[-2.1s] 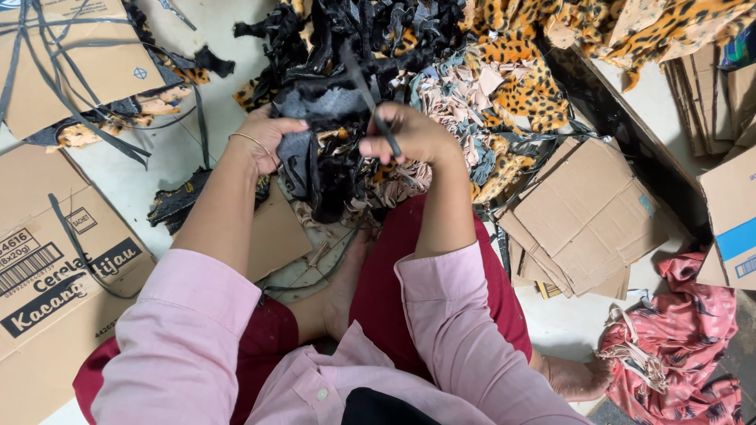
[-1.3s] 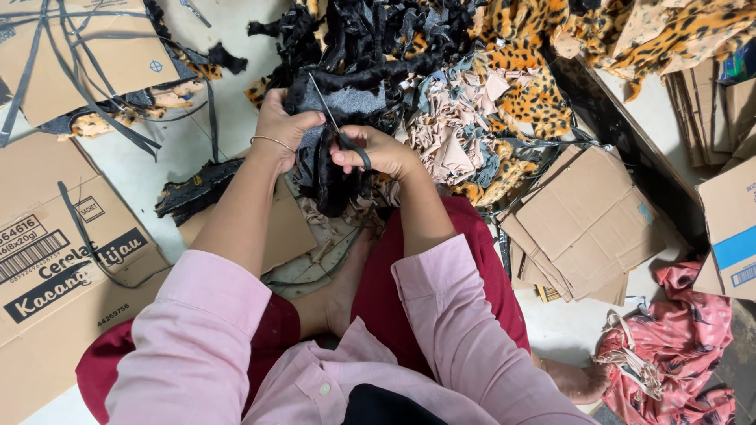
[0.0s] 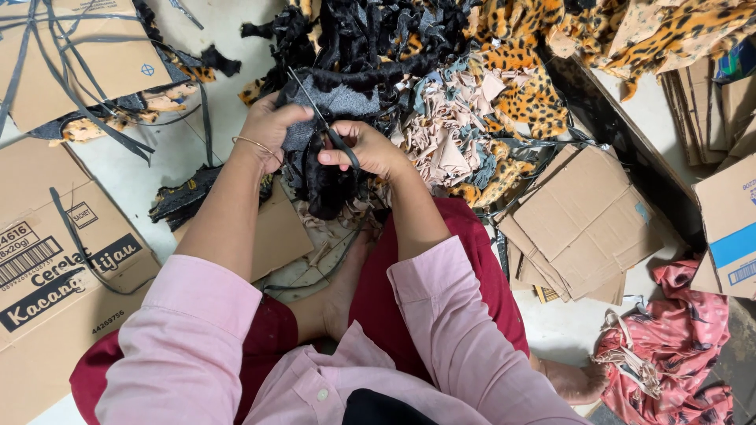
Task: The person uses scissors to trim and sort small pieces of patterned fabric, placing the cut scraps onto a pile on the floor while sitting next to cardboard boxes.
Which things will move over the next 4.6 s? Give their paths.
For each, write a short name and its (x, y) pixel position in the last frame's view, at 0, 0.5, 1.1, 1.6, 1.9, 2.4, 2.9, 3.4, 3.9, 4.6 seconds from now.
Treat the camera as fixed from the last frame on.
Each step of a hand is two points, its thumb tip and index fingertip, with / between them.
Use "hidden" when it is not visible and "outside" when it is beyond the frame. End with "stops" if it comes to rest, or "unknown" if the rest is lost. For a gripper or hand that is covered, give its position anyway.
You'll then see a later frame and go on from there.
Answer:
scissors with dark green handles: (328, 126) (325, 121) (328, 120) (342, 96) (392, 79) (423, 75) (371, 144) (344, 138) (340, 138) (336, 134)
large black furry fabric scrap with grey backing: (333, 106) (336, 104) (337, 107) (324, 123) (336, 93) (348, 85) (331, 80) (345, 83) stops
left hand: (315, 113)/(302, 101) (312, 114)/(306, 109) (322, 134)/(319, 129) (309, 109)/(309, 110) (336, 133)/(337, 128) (330, 113)/(281, 95) (301, 97)/(264, 83) (323, 125)/(282, 91) (299, 127)/(291, 118) (328, 135)/(321, 124)
right hand: (316, 159)/(325, 150) (312, 156)/(321, 146) (313, 154)/(323, 141) (308, 136)/(322, 106) (348, 95)/(364, 86) (386, 90)/(410, 79) (371, 173)/(368, 173) (346, 168)/(332, 159) (333, 174)/(335, 160) (329, 172)/(333, 158)

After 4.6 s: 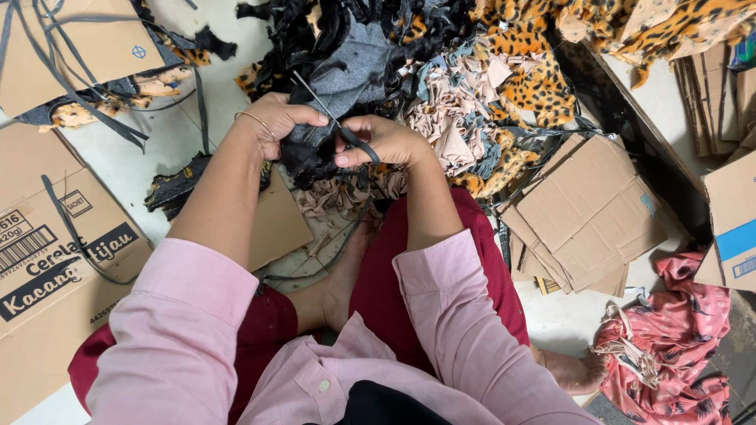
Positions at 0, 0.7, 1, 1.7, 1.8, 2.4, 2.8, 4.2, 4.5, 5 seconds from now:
scissors with dark green handles: (338, 125) (340, 126) (344, 127) (341, 127) (343, 129) (338, 127) (335, 126) (378, 61) (451, 60) (398, 77)
large black furry fabric scrap with grey backing: (348, 73) (349, 74) (350, 79) (347, 79) (347, 80) (347, 80) (345, 79) (347, 93) (368, 81) (352, 73)
left hand: (329, 126)/(322, 114) (310, 124)/(304, 113) (314, 112)/(302, 100) (320, 112)/(312, 109) (324, 118)/(317, 114) (314, 114)/(308, 113) (306, 114)/(303, 119) (330, 118)/(322, 107) (321, 143)/(326, 126) (307, 106)/(292, 91)
right hand: (330, 164)/(334, 150) (334, 166)/(342, 151) (340, 161)/(344, 154) (336, 169)/(343, 154) (325, 166)/(336, 153) (331, 166)/(341, 151) (330, 166)/(339, 148) (336, 108)/(352, 84) (411, 69)/(422, 54) (374, 123)/(388, 118)

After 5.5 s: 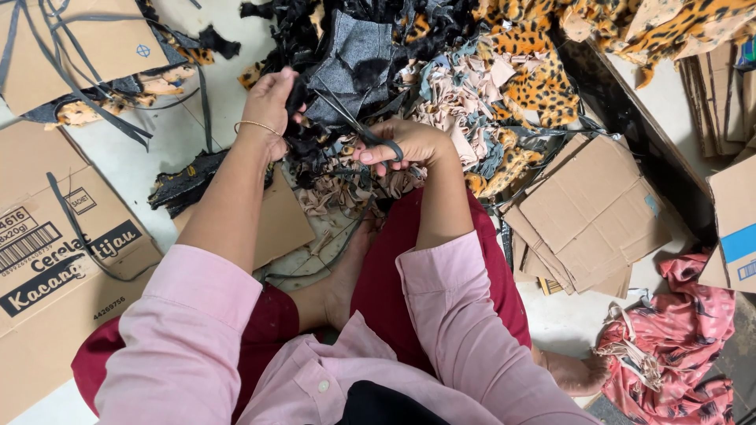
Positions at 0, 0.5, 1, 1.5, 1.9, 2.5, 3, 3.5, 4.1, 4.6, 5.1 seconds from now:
scissors with dark green handles: (363, 131) (359, 132) (330, 114) (331, 113) (335, 106) (418, 51) (449, 58) (417, 83) (373, 98) hidden hidden
large black furry fabric scrap with grey backing: (352, 66) (352, 67) (354, 67) (353, 67) (357, 65) (355, 73) (359, 70) (363, 70) (327, 85) stops
long grey-backed black fabric piece: hidden hidden hidden hidden hidden hidden hidden hidden (283, 127) (257, 195) (349, 163)
left hand: (290, 68)/(295, 83) (294, 71)/(292, 83) (312, 93)/(310, 97) (315, 99)/(314, 103) (323, 104)/(322, 105) (327, 83)/(332, 55) (343, 91)/(306, 76) (346, 88)/(331, 86) (274, 129)/(269, 123) (251, 207)/(245, 191) (350, 157)/(335, 140)
right hand: (361, 157)/(357, 160) (357, 157)/(352, 159) (321, 144)/(326, 139) (320, 147)/(330, 143) (322, 137)/(329, 133) (370, 79)/(393, 71) (412, 74)/(439, 66) (380, 113)/(421, 97) (357, 147)/(376, 134) (374, 151)/(375, 149) (380, 146)/(382, 143)

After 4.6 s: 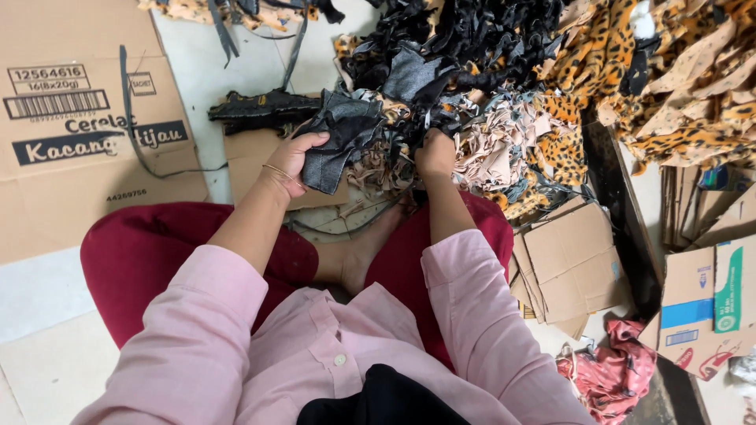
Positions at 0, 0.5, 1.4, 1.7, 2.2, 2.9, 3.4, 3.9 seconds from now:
long grey-backed black fabric piece: (338, 139) (424, 144) (443, 122) (439, 123) (420, 112) (371, 150) (299, 184) (268, 137)
left hand: (331, 146)/(326, 132) (431, 137)/(416, 121) (430, 151)/(425, 126) (431, 158)/(426, 129) (409, 147)/(402, 131) (368, 168)/(371, 138) (282, 191)/(277, 161) (239, 144)/(223, 107)
right hand: (426, 148)/(425, 147) (429, 147)/(429, 146) (434, 149)/(432, 149) (437, 144)/(433, 146) (424, 145)/(432, 138) (391, 140)/(396, 116) (322, 179)/(330, 168) (305, 140)/(312, 136)

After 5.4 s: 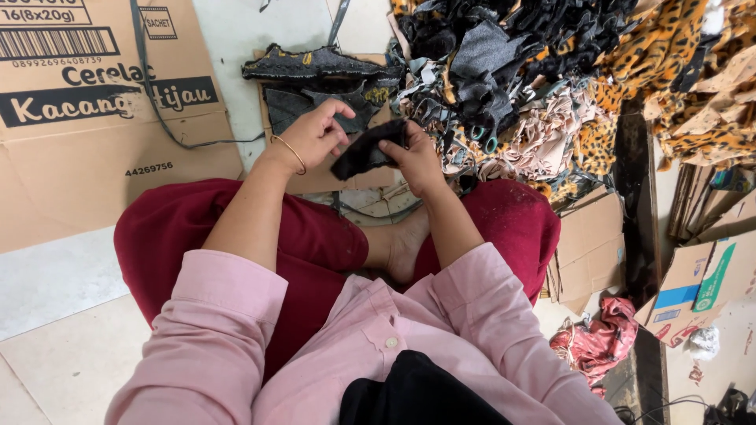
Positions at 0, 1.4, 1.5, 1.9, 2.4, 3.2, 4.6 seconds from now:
wide grey-backed black fabric piece: (370, 150) (327, 133) (316, 139) (305, 156) (304, 162) (313, 171) (312, 165)
left hand: (338, 135)/(351, 116) (299, 116)/(282, 110) (281, 119)/(277, 123) (272, 158)/(284, 136) (271, 168)/(280, 147) (290, 158)/(290, 157) (289, 175)/(299, 159)
right hand: (379, 142)/(384, 129) (359, 132)/(375, 138) (345, 129)/(349, 132) (337, 156)/(331, 132) (330, 166)/(326, 142) (331, 167)/(330, 158) (409, 115)/(406, 113)

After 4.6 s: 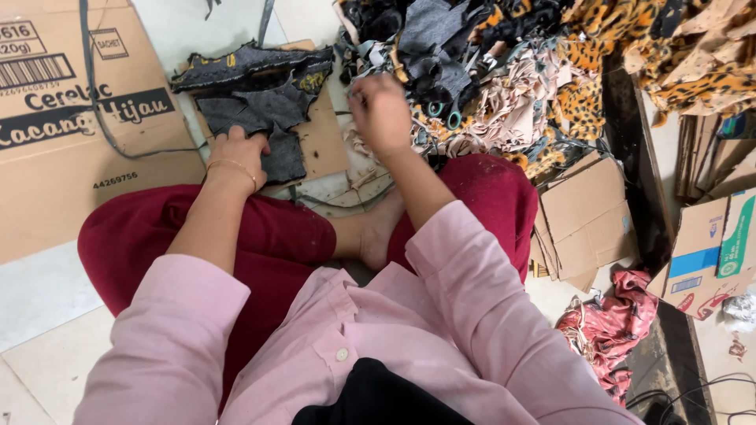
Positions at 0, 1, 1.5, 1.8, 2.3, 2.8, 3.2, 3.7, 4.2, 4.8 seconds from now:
wide grey-backed black fabric piece: (274, 158) (234, 163) stops
small grey-backed black fabric piece: hidden (311, 121) (300, 138) (309, 147) (310, 143) (307, 151) (315, 148) (316, 150) (316, 154) (314, 148)
left hand: (256, 171)/(265, 155) (308, 98)/(300, 99) (274, 114)/(275, 110) (307, 147)/(284, 124) (282, 143)/(263, 118) (278, 159)/(269, 142) (310, 162)/(308, 144) (298, 170)/(299, 168) (295, 162)/(295, 154) (304, 167)/(293, 131)
right hand: (354, 95)/(351, 93) (326, 129)/(319, 96) (332, 109)/(320, 100) (321, 149)/(329, 118) (329, 142)/(336, 116) (332, 144)/(334, 129) (329, 141)/(334, 134) (330, 138)/(324, 129) (332, 147)/(339, 143) (313, 159)/(312, 128)

